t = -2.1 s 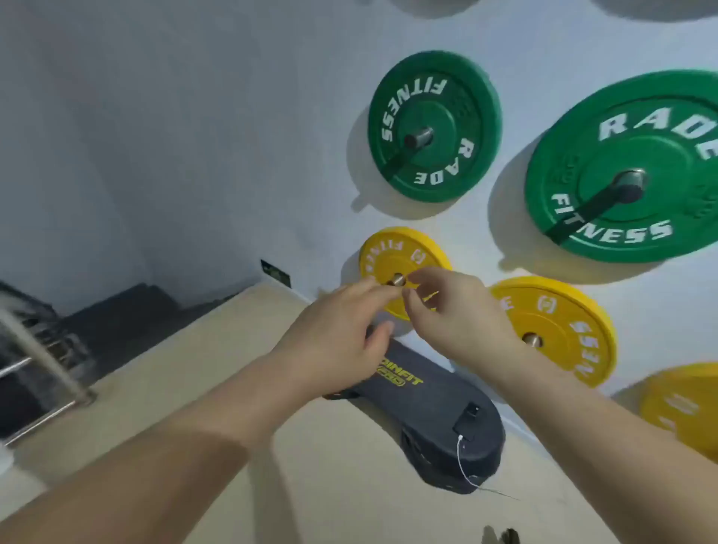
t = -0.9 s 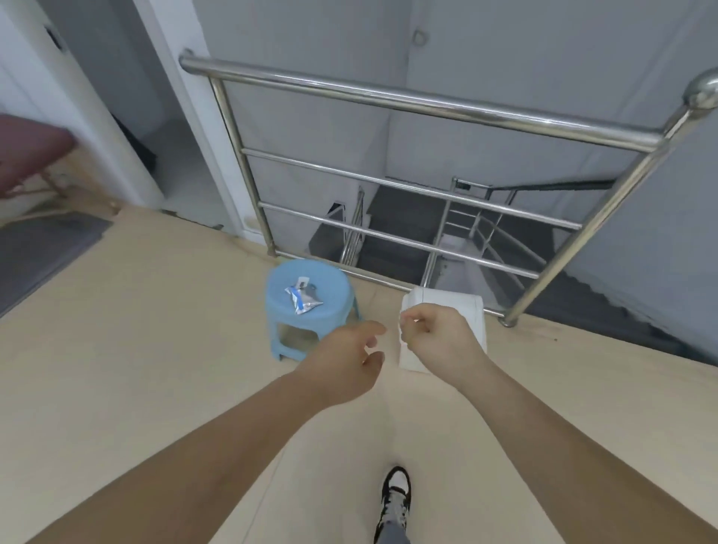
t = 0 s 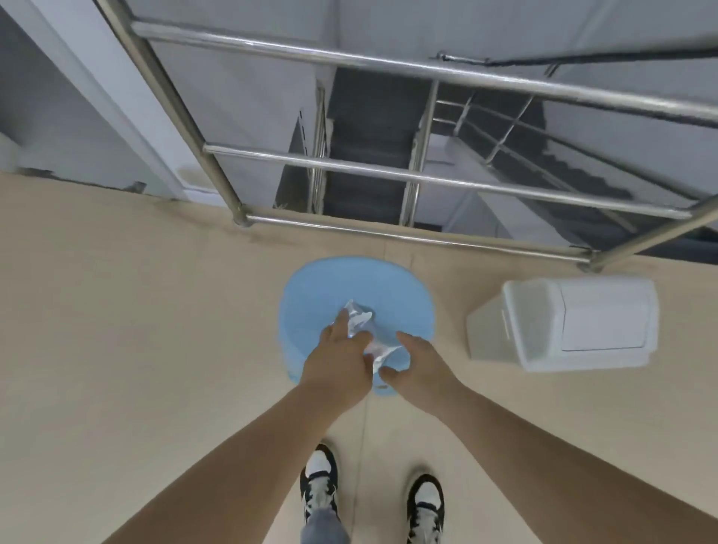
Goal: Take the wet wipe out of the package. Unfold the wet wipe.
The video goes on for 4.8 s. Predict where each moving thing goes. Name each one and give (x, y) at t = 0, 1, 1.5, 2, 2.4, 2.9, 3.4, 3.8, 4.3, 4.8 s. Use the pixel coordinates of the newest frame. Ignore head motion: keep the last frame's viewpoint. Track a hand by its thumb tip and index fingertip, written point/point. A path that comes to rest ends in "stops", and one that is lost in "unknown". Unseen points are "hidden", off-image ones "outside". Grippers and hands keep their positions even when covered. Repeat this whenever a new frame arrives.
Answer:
white wet wipe: hidden hidden (345, 304) (370, 305) (349, 269) (541, 326) hidden hidden hidden hidden
silver and blue wet wipe package: (371, 337) (370, 337) (369, 339) (376, 344) (373, 344) (347, 325) (347, 325) hidden hidden hidden
left hand: (368, 352)/(371, 332) (350, 328)/(351, 322) (352, 320)/(353, 328) (372, 321)/(366, 312) (348, 285)/(345, 293) (558, 366)/(556, 368) unknown
right hand: (377, 370)/(390, 342) (362, 345)/(372, 332) (358, 348)/(377, 342) (360, 345)/(375, 342) (358, 346)/(376, 344) (570, 334)/(514, 349) unknown

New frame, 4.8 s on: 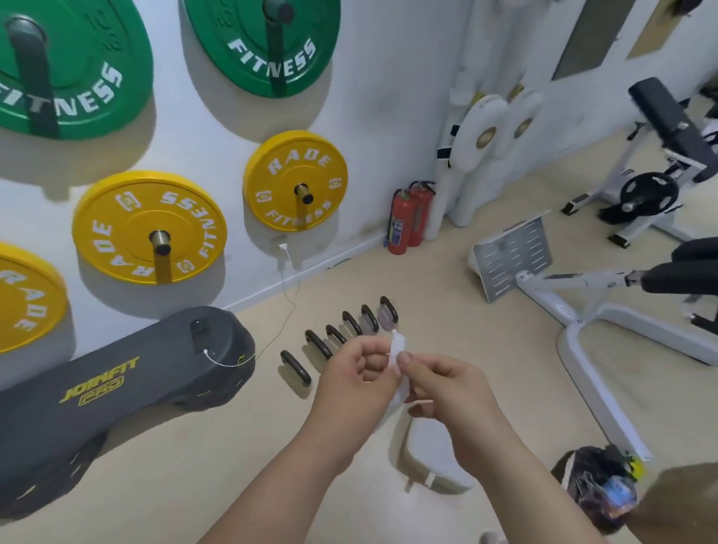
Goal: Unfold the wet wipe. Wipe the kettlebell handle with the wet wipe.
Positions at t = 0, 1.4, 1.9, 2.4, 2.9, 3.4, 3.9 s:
white wet wipe: (395, 370) (370, 172) (368, 258) (376, 281) (381, 289) (382, 286) (380, 308)
left hand: (402, 364)/(398, 352) (377, 166)/(377, 168) (373, 257)/(373, 254) (378, 274)/(381, 273) (376, 277)/(376, 282) (371, 278)/(375, 281) (382, 302)/(379, 309)
right hand: (400, 359)/(394, 372) (372, 170)/(373, 173) (367, 254)/(364, 261) (379, 274)/(374, 277) (381, 275)/(380, 279) (392, 272)/(396, 276) (385, 295)/(382, 296)

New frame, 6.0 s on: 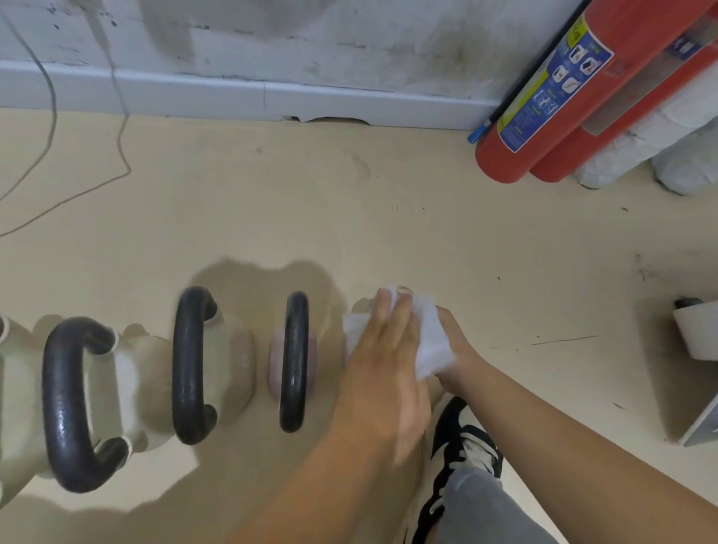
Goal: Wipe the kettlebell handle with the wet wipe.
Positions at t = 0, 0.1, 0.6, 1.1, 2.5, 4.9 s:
white wet wipe: (404, 334) (410, 396) (409, 370) (403, 343) (370, 348) (377, 358)
left hand: (410, 372)/(401, 324) (404, 449)/(411, 381) (399, 405)/(408, 354) (407, 385)/(398, 314) (377, 359)/(395, 372) (372, 388)/(360, 385)
right hand: (391, 319)/(388, 318) (387, 313)/(375, 306) (404, 312)/(396, 313) (441, 301)/(426, 302) (367, 360)/(397, 302) (371, 384)/(410, 318)

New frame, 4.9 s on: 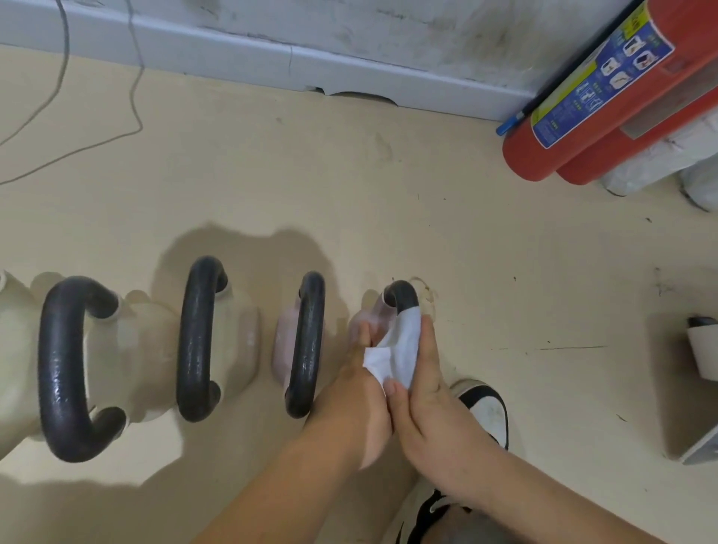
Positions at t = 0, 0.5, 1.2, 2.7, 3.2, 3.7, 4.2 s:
white wet wipe: (395, 350) (383, 300) (383, 295) (381, 295) (402, 364) (398, 351) (457, 346)
small lilac kettlebell with black handle: (384, 331) (388, 355) (391, 358) (393, 354) (389, 332) (385, 335) (412, 331)
left hand: (381, 381)/(368, 376) (379, 388)/(376, 324) (380, 385)/(371, 319) (379, 385)/(381, 319) unknown
right hand: (386, 376)/(434, 312) (393, 301)/(396, 270) (395, 293)/(395, 268) (392, 289)/(388, 307) (386, 384)/(418, 315) (394, 362)/(398, 317) (454, 350)/(454, 348)

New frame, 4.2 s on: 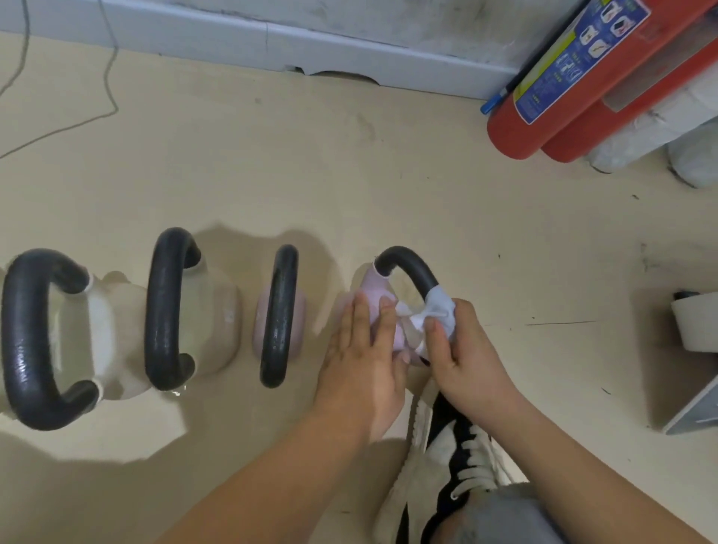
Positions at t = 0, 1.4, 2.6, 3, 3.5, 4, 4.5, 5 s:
white wet wipe: (434, 315) (451, 332) (454, 347) (441, 275) (436, 264) (453, 326) (392, 250) (425, 262)
small lilac kettlebell with black handle: (390, 303) (419, 303) (424, 306) (411, 288) (417, 298) (412, 296) (395, 320) (377, 319)
left hand: (402, 346)/(384, 290) (405, 341)/(418, 281) (406, 342)/(421, 279) (417, 336)/(409, 271) (412, 343)/(414, 276) (412, 343)/(410, 281) (388, 347)/(388, 293) (375, 310)/(378, 287)
right hand: (431, 319)/(432, 318) (451, 330)/(458, 327) (444, 340)/(451, 351) (427, 262)/(439, 270) (428, 265)/(429, 268) (434, 329)/(449, 325) (377, 254)/(392, 278) (431, 246)/(409, 262)

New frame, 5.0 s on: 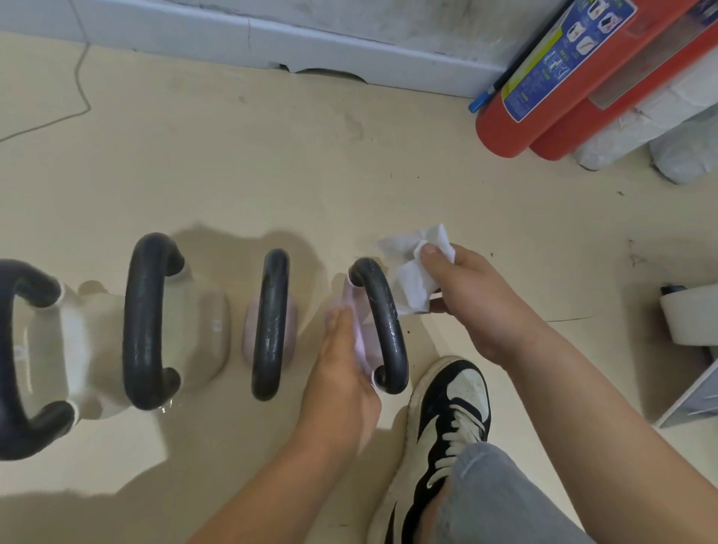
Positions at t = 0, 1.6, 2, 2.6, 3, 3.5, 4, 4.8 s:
white wet wipe: (420, 265) hidden (347, 267) (361, 276) (383, 312) (392, 346) (396, 371) (395, 388)
small lilac kettlebell with black handle: (371, 325) (368, 331) (366, 330) (356, 331) (353, 318) (358, 322) (363, 322) (365, 327)
left hand: (369, 316)/(371, 292) (362, 337)/(330, 306) (360, 319)/(363, 310) (379, 324)/(384, 325) (353, 345)/(370, 344) (367, 388)/(352, 348) (369, 393)/(366, 363) (355, 406)/(361, 373)
right hand: (426, 247)/(402, 265) (350, 276)/(358, 288) (357, 272)/(368, 286) (355, 282)/(355, 301) (373, 332)/(391, 347) (379, 367)/(401, 370) (376, 381)/(389, 380) (376, 378)/(394, 369)

